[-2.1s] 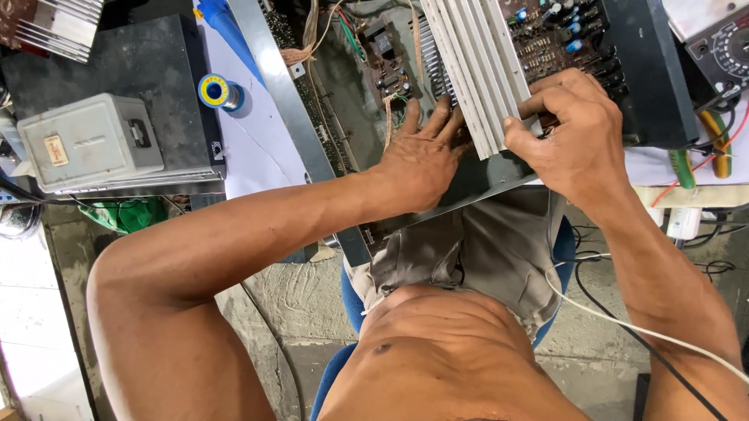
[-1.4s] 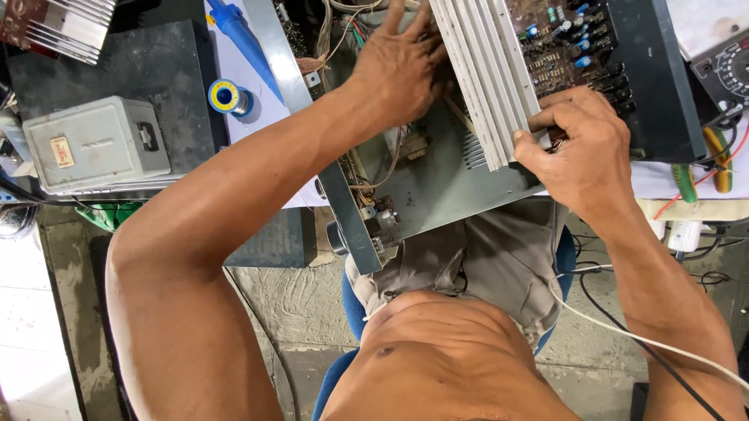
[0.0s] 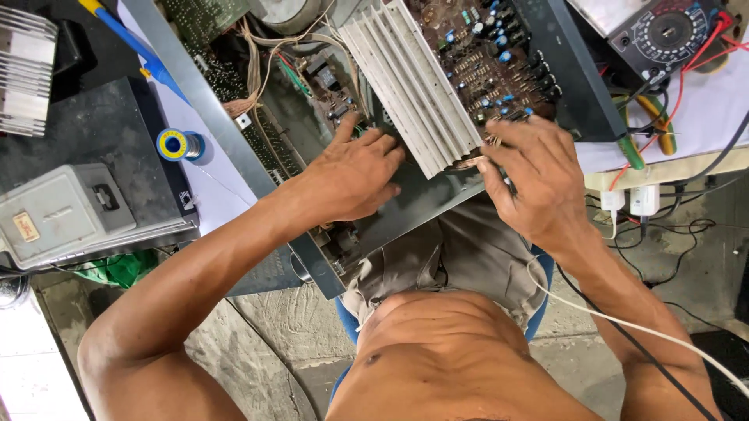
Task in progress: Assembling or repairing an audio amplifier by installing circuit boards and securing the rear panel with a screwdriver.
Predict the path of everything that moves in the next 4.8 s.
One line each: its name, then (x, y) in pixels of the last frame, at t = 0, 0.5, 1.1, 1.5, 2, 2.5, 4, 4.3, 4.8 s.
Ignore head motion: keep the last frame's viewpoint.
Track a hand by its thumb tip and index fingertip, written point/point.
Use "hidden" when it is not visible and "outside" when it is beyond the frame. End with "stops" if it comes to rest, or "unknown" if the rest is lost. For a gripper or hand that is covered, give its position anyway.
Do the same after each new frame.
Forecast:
open grey amplifier chassis: (369, 88) (362, 85) (350, 82) (356, 81) (355, 74) (360, 65) (327, 74) (317, 68) (328, 66)
brown circuit board with silver heatsink: (445, 72) (444, 76) (405, 110) stops
left hand: (403, 191)/(390, 165) (406, 128)/(369, 141) (443, 100)/(415, 101) (563, 35)/(610, 15) (400, 55)/outside (243, 165)/(231, 149) (189, 139)/(188, 102) (179, 133)/(177, 99) (299, 149)/(244, 101)
right hand: (483, 158)/(486, 154) (586, 145)/(607, 110) (539, 117)/(564, 94) (540, 111)/(556, 107) (555, 146)/(573, 101) (570, 47)/(553, 8) (473, 165)/(499, 89) (461, 161)/(490, 92) (535, 93)/(516, 72)

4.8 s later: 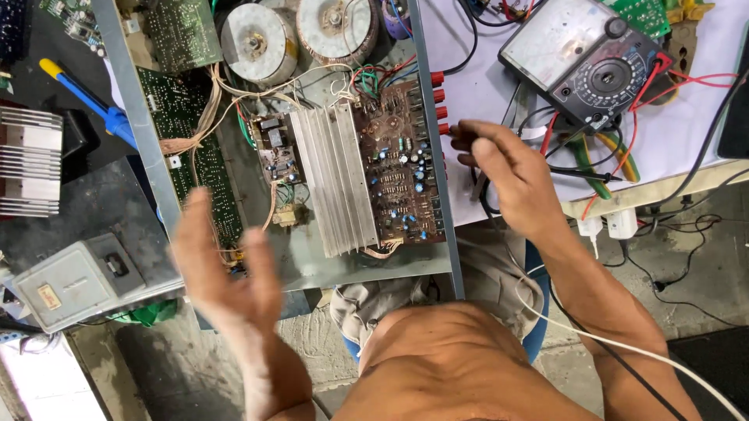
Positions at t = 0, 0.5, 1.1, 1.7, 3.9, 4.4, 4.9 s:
black analog multimeter: (582, 58) (582, 58) (582, 58) (582, 58) hidden (656, 59) (656, 59)
left hand: (263, 225)/(208, 193) (375, 213)/(315, 170) (373, 208)/(316, 162) (370, 208)/(315, 160) (372, 206)/(316, 165) (463, 271)/(460, 258) (440, 249)/(437, 237)
right hand: (478, 148)/(464, 124) (443, 124)/(446, 100) (447, 129)/(451, 107) (450, 134)/(455, 113) unknown

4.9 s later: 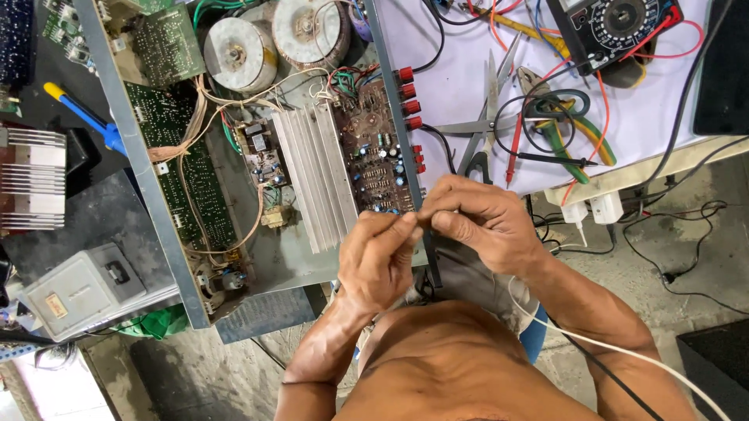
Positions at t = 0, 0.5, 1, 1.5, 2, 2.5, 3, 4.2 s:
yellow and black screwdriver: (536, 33) (536, 33) (536, 33) (536, 33) (571, 48) (586, 112) (601, 175) (444, 226)
small screw: (417, 219) (360, 219) (358, 222) (367, 222) (371, 224) (392, 214) (375, 228) (351, 199)
black-handled scissors: (489, 126) (487, 110) (475, 47) stops
left hand: (417, 229)/(413, 217) (360, 223)/(359, 221) (355, 229)/(355, 223) (368, 230)/(359, 231) (364, 233)/(372, 221) (387, 220)/(391, 216) (373, 237)/(373, 229) (339, 198)/(350, 186)
right hand: (432, 216)/(421, 225) (465, 156)/(491, 111) (468, 123)/(472, 104) (578, 137)/(573, 127) (610, 87)/(639, 74) (629, 145)/(628, 120) (606, 236)/(582, 212) (450, 236)/(433, 212)

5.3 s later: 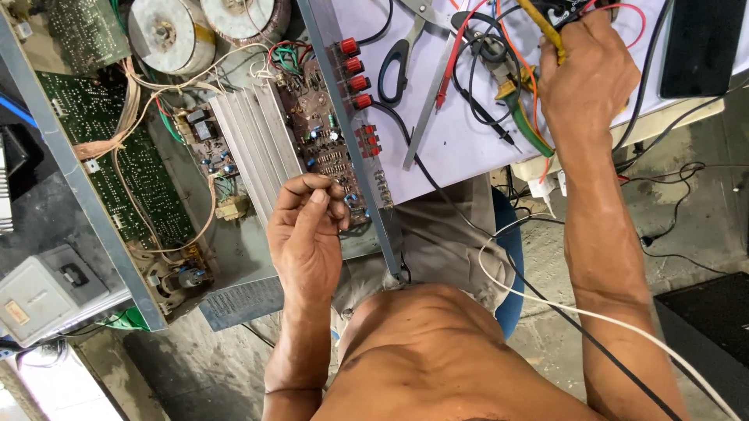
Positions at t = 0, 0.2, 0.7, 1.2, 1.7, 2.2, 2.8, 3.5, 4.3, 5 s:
open grey amplifier chassis: (211, 129) (211, 129) (211, 129) (211, 129) (211, 129) (211, 129) (211, 129) (208, 112) (209, 109) (207, 101)
yellow and black screwdriver: (558, 47) (559, 81) (432, 219) (419, 179) (413, 185) (415, 189) (452, 137) (488, 42) (479, 34) (488, 20)
small screw: hidden hidden hidden (335, 156) (330, 156) (328, 157) (366, 97) (366, 42) (360, 44) (362, 31)
left hand: (320, 195)/(323, 186) (333, 218)/(338, 196) (371, 205)/(384, 202) (327, 169)/(341, 158) (320, 163)/(334, 154) (319, 162)/(334, 155) (299, 146)/(292, 106) (363, 121)/(361, 93) (366, 123)/(368, 93) (355, 128)/(355, 92)
right hand: (548, 39)/(569, 53) (542, 74)/(559, 83) (391, 212)/(381, 193) (433, 184)/(414, 164) (423, 190)/(407, 171) (418, 192)/(401, 172) (460, 144)/(443, 129) (458, 37)/(455, 33) (446, 34)/(444, 31) (450, 21)/(454, 14)

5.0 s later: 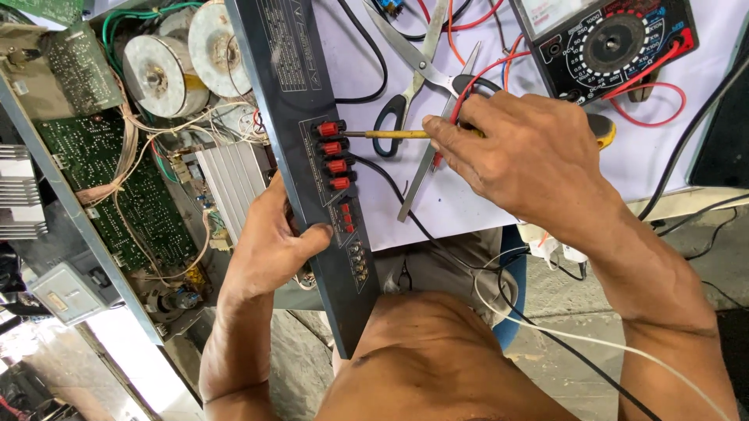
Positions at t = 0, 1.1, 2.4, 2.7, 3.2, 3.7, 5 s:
open grey amplifier chassis: (199, 158) (196, 158) (173, 168) (169, 169) (185, 168) (202, 167) (195, 178)
yellow and black screwdriver: (474, 133) (464, 100) (447, 140) (456, 130) (485, 125) (506, 128) (453, 168)
small screw: (339, 133) (333, 131) (299, 163) (312, 149) (339, 135) (362, 131) (314, 175)
left hand: (328, 226)/(333, 182) (314, 244)/(319, 197) (272, 265)/(277, 225) (244, 279)/(245, 234) (291, 254)/(291, 223) (332, 231)/(345, 194) (310, 186)/(317, 149)
right hand: (435, 128)/(437, 124) (428, 109)/(423, 99) (420, 147)/(399, 130) (428, 133)/(419, 123) (464, 117)/(446, 118) (478, 125)/(467, 118) (440, 172)/(430, 154)

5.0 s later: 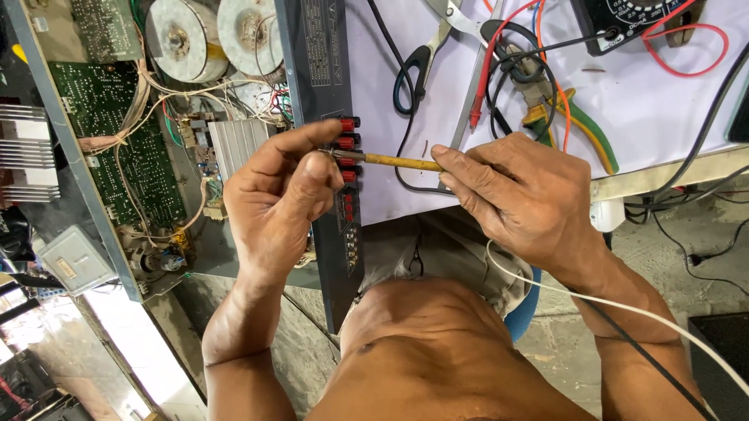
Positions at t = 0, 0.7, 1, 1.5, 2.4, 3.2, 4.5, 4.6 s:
open grey amplifier chassis: (211, 131) (216, 125) (216, 114) (182, 124) (182, 130) (207, 124) (207, 142) (207, 144)
yellow and black screwdriver: (456, 168) (496, 141) (492, 144) (455, 142) (445, 145) (465, 142) stops
small screw: (325, 151) (372, 122) (361, 133) (303, 140) (301, 146) hidden hidden hidden
left hand: (320, 160)/(331, 127) (330, 215)/(338, 200) (319, 215)/(319, 216) (256, 240)/(268, 221) (255, 240)/(268, 239) (326, 217)/(322, 207) (336, 214)/(342, 191) (333, 213)/(342, 189)
right hand: (443, 170)/(439, 151) (473, 132)/(471, 126) (461, 136)/(461, 129) (415, 134)/(412, 125) (421, 133)/(390, 132) (426, 134)/(445, 140) (404, 136)/(427, 140) (401, 137)/(422, 137)

